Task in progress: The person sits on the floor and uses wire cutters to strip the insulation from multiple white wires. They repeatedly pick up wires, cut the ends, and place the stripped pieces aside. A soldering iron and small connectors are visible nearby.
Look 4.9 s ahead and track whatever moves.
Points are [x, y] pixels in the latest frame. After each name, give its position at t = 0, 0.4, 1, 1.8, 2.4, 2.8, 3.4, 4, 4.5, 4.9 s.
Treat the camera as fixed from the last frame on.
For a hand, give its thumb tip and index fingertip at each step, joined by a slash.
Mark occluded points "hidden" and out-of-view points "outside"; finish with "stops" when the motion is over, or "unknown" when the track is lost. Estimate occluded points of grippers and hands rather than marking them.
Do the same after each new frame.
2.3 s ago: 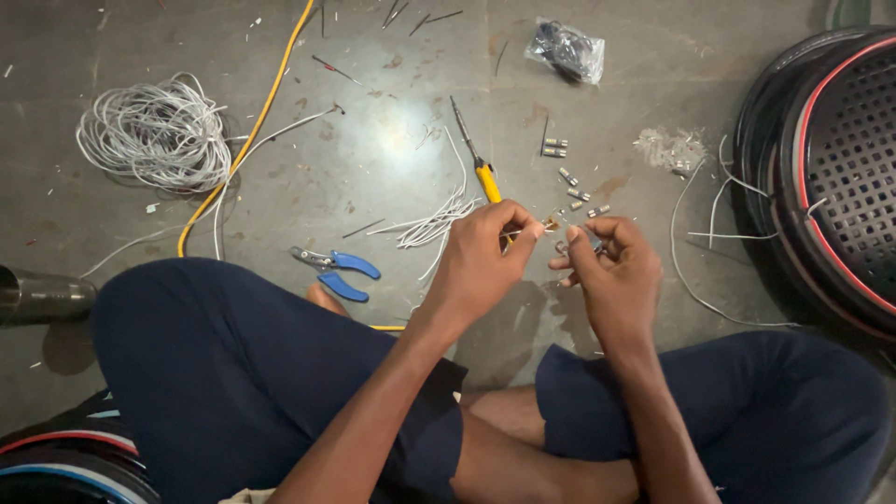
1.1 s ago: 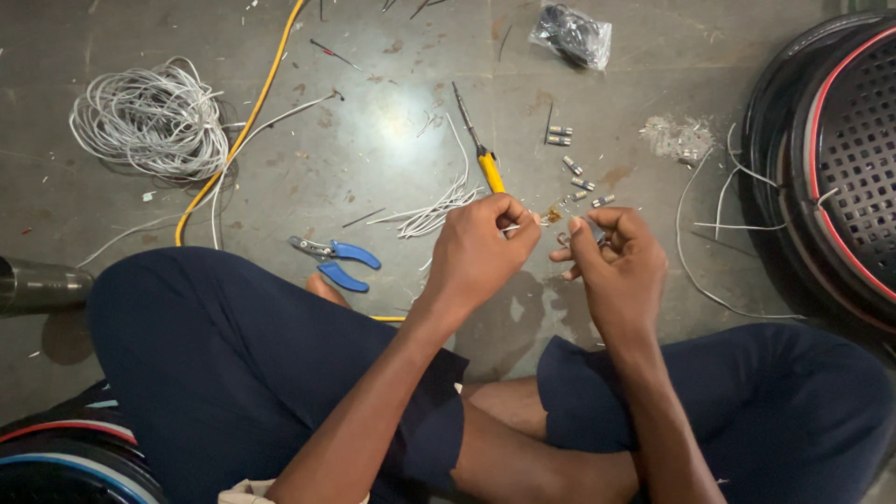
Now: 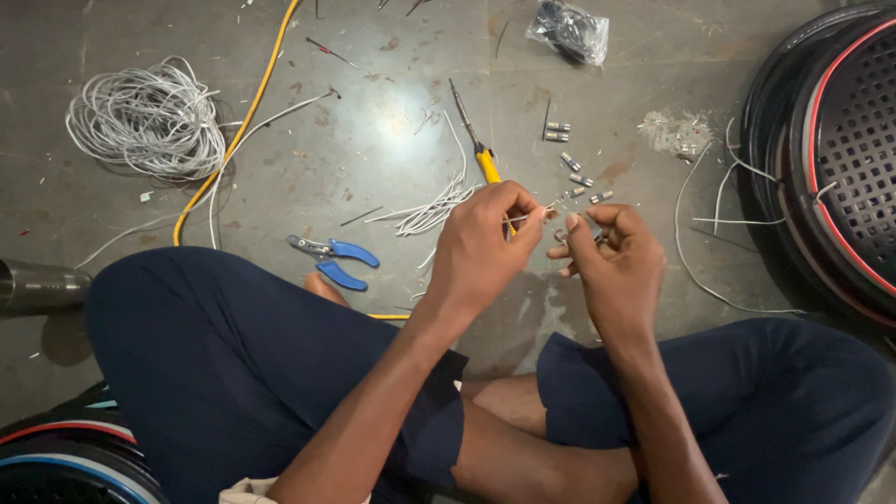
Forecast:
clear plastic piece with amber flux: [563, 217] [562, 216] [570, 214] [582, 207] [585, 210] [578, 208] [577, 209] [575, 212] stops
short white wire: [517, 218] [516, 219] [506, 219] [467, 283] [465, 288] [465, 288] [465, 288] hidden hidden hidden
short white wire: hidden hidden hidden hidden hidden [474, 185] [462, 169] [520, 220] [527, 226] [525, 225]
short bent white wire: hidden hidden hidden hidden hidden [481, 257] [540, 327] stops
left hand: [540, 213]/[528, 210] [540, 213]/[530, 209] [532, 206]/[525, 207] [469, 271]/[473, 266] [434, 187]/[432, 190] [475, 193]/[466, 190] [462, 172]/[460, 164] [539, 208]/[532, 209] [550, 215]/[537, 213] [548, 214]/[534, 215]
right hand: [573, 219]/[579, 214] [572, 219]/[581, 215] [580, 217]/[585, 212] [593, 211]/[598, 206] [596, 212]/[600, 209] [589, 213]/[594, 209] [587, 214]/[592, 210] [585, 215]/[590, 211] stops

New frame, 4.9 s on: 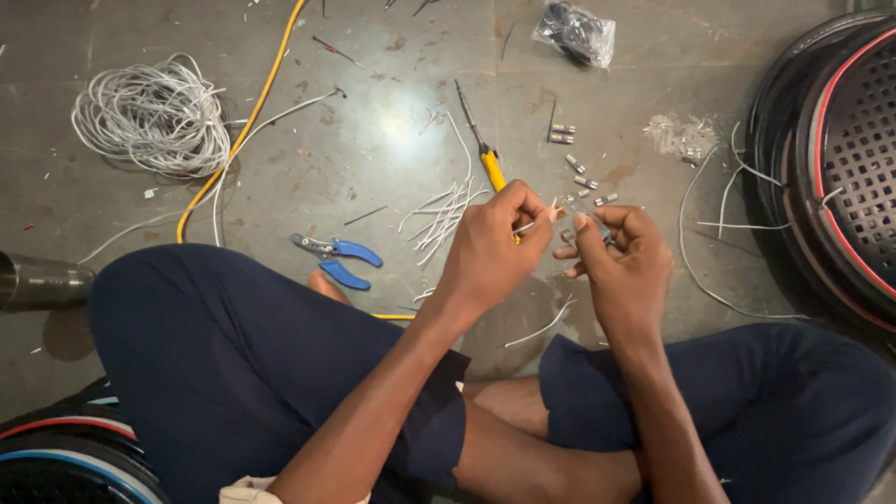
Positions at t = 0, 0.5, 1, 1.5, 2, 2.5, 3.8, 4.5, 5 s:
clear plastic piece with amber flux: [571, 217] [570, 216] [572, 215] [571, 214] [574, 216] [579, 214] [581, 212] [588, 206] [588, 207]
short white wire: [526, 227] [520, 220] [523, 223] [519, 224] [520, 226] [521, 227] [524, 230] [468, 272] [461, 277]
left hand: [550, 215]/[536, 217] [542, 208]/[527, 212] [546, 212]/[540, 214] [545, 214]/[537, 218] [548, 214]/[540, 218] [544, 216]/[535, 220] [546, 224]/[539, 226] [480, 257]/[485, 253] [446, 221]/[444, 211]
right hand: [581, 220]/[588, 215] [580, 219]/[587, 214] [582, 218]/[589, 213] [581, 217]/[590, 213] [583, 219]/[591, 213] [589, 218]/[595, 211] [590, 215]/[594, 211] [598, 211]/[599, 208] [600, 212]/[603, 209]

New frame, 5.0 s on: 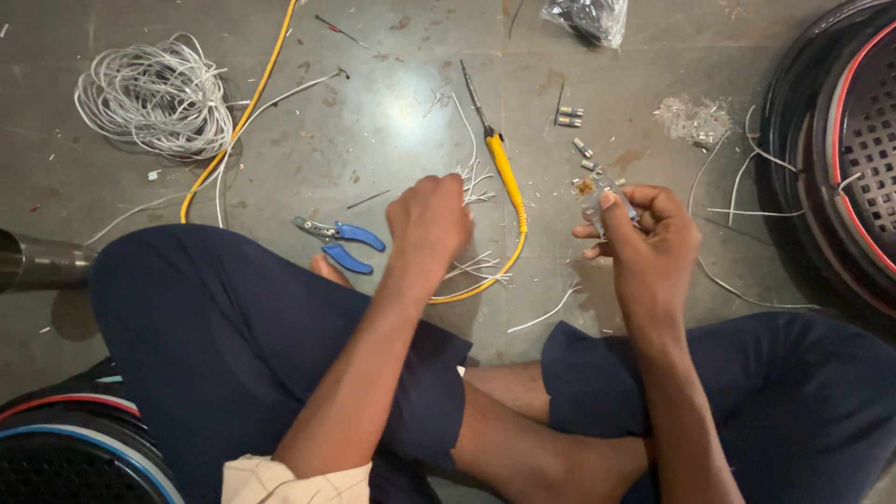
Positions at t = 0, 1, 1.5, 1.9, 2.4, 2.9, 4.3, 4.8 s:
clear plastic piece with amber flux: [598, 193] [585, 201] [583, 202] [575, 204] [573, 206] [573, 205] [582, 202] [586, 201]
short white wire: hidden [501, 164] [510, 177] [513, 177] [526, 183] [527, 186] [519, 188] [513, 190]
left hand: [454, 208]/[452, 198] [520, 176]/[516, 174] [540, 190]/[533, 183] [546, 192]/[533, 185] [548, 197]/[534, 186] [544, 199]/[532, 186] [552, 193]/[536, 193] [547, 196]/[540, 189]
right hand: [609, 199]/[612, 196] [599, 204]/[599, 201] [594, 204]/[595, 202] [586, 208]/[589, 203] [583, 207]/[588, 204] [584, 207]/[591, 203] [592, 204]/[597, 201] [596, 203]/[597, 199]

